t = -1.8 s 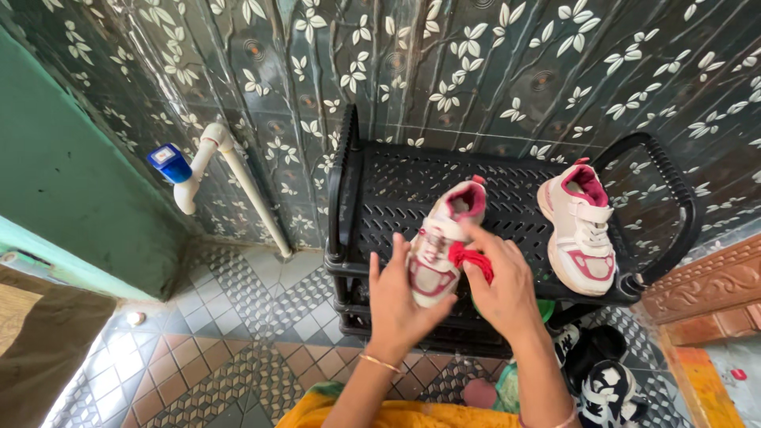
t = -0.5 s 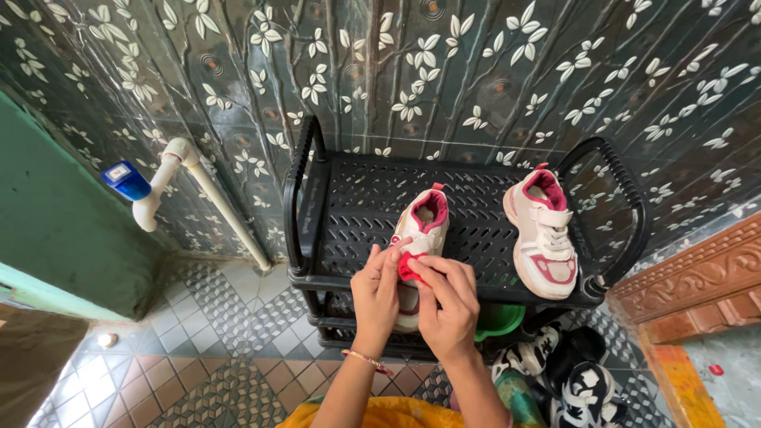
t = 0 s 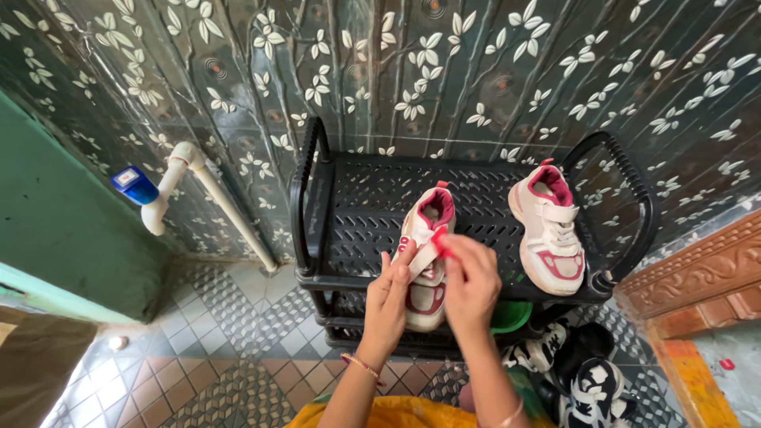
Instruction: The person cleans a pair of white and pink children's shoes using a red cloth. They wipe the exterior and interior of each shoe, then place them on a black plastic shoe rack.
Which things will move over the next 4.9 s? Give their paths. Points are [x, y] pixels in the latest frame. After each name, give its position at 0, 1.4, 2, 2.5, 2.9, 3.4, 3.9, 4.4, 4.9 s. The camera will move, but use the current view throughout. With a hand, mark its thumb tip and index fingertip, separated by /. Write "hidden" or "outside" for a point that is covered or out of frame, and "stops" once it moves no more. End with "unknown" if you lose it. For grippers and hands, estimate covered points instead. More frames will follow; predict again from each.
white and pink children's shoe: [426, 256] [422, 252] [426, 255] [424, 253] [422, 257] [426, 262] [403, 228] [396, 250] [393, 250]
red cloth: [441, 244] [439, 246] [427, 248] [416, 266] [428, 242] [449, 242] [428, 284] [450, 268] [454, 297]
left hand: [399, 269]/[417, 252] [408, 278]/[423, 257] [434, 287]/[411, 242] [402, 260]/[405, 246] [435, 286]/[409, 242] [428, 291]/[412, 246] [420, 283]/[406, 248] [416, 262]/[409, 252] [418, 266]/[415, 250]
right hand: [443, 262]/[433, 246] [434, 274]/[429, 249] [445, 256]/[434, 240] [433, 277]/[420, 265] [445, 254]/[433, 240] [457, 251]/[439, 227] [426, 270]/[431, 249] [465, 276]/[442, 248] [456, 283]/[437, 263]

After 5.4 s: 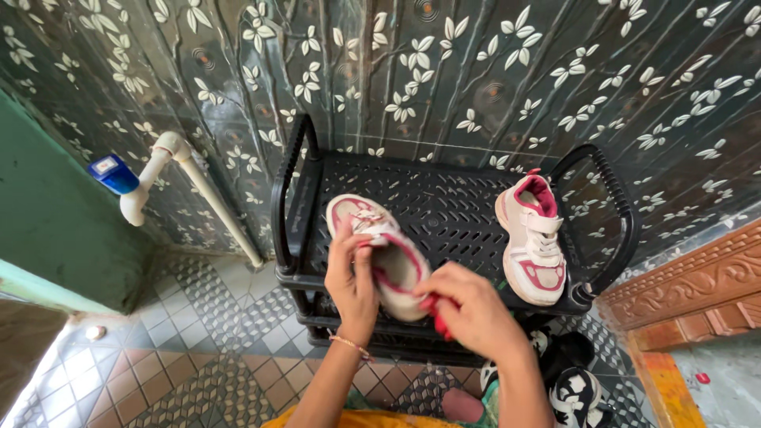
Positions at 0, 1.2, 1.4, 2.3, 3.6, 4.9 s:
white and pink children's shoe: [380, 253] [374, 268] [375, 271] [375, 264] [388, 263] [388, 263]
red cloth: [440, 319] hidden hidden hidden [480, 320] hidden
left hand: [365, 242]/[368, 234] [359, 238]/[362, 230] [355, 239]/[359, 231] [358, 240]/[359, 231] [421, 315]/[429, 287] [451, 348]/[448, 323]
right hand: [442, 298]/[420, 292] [384, 271]/[381, 270] [405, 291]/[399, 293] [380, 264]/[381, 266] [483, 321]/[475, 311] [466, 282]/[476, 270]

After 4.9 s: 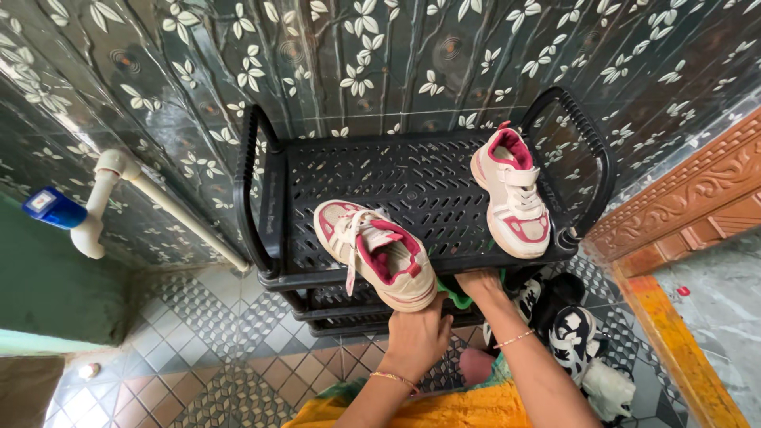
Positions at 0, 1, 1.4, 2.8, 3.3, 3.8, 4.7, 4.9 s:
white and pink children's shoe: [376, 252] [369, 249] [371, 244] [377, 256] [372, 244] [372, 241] [374, 253] [401, 241]
red cloth: hidden [434, 269] [437, 259] [326, 228] [326, 183] [355, 183] [439, 247] [443, 245]
left hand: [450, 320]/[442, 296] [399, 272]/[391, 261] [384, 269]/[387, 268] [420, 287]/[391, 258] [416, 282]/[385, 260] [413, 279]/[383, 258] [312, 253]/[315, 234] [328, 260]/[321, 238]
right hand: [454, 251]/[461, 237] [428, 269]/[428, 251] [422, 255]/[418, 243] [335, 223]/[319, 228] [331, 187]/[317, 191] [355, 182]/[343, 179] [424, 255]/[410, 227] [449, 205]/[424, 186]

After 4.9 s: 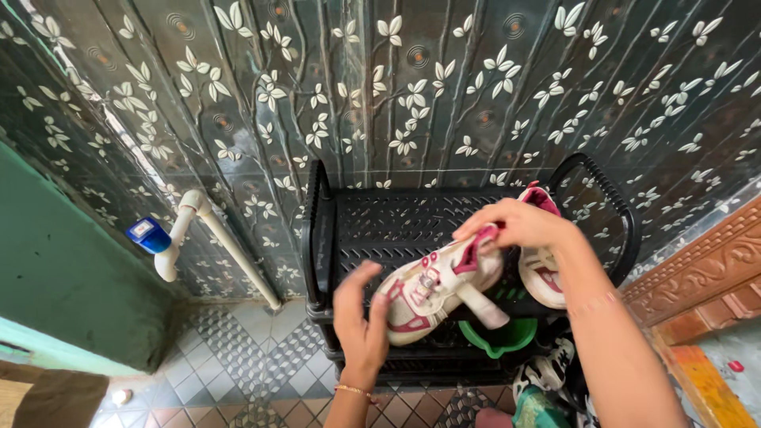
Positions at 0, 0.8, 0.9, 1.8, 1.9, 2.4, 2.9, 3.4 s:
white and pink children's shoe: [438, 285] [427, 276] [429, 277] [426, 280] [424, 279] [426, 276] [486, 247] [489, 255]
red cloth: [478, 291] [486, 288] [486, 287] [445, 272] [445, 269] [446, 272] [523, 224] [510, 237]
left hand: [379, 294]/[374, 274] [456, 328]/[425, 266] [458, 326]/[424, 265] [458, 324]/[403, 269] [459, 323]/[403, 270] [459, 324]/[401, 270] [482, 338]/[446, 274] [492, 329]/[472, 283]
right hand: [484, 254]/[461, 236] [467, 279]/[457, 259] [463, 280]/[462, 272] [416, 259]/[416, 247] [416, 262]/[417, 249] [429, 263]/[434, 257] [488, 225]/[497, 221] [483, 226]/[493, 219]

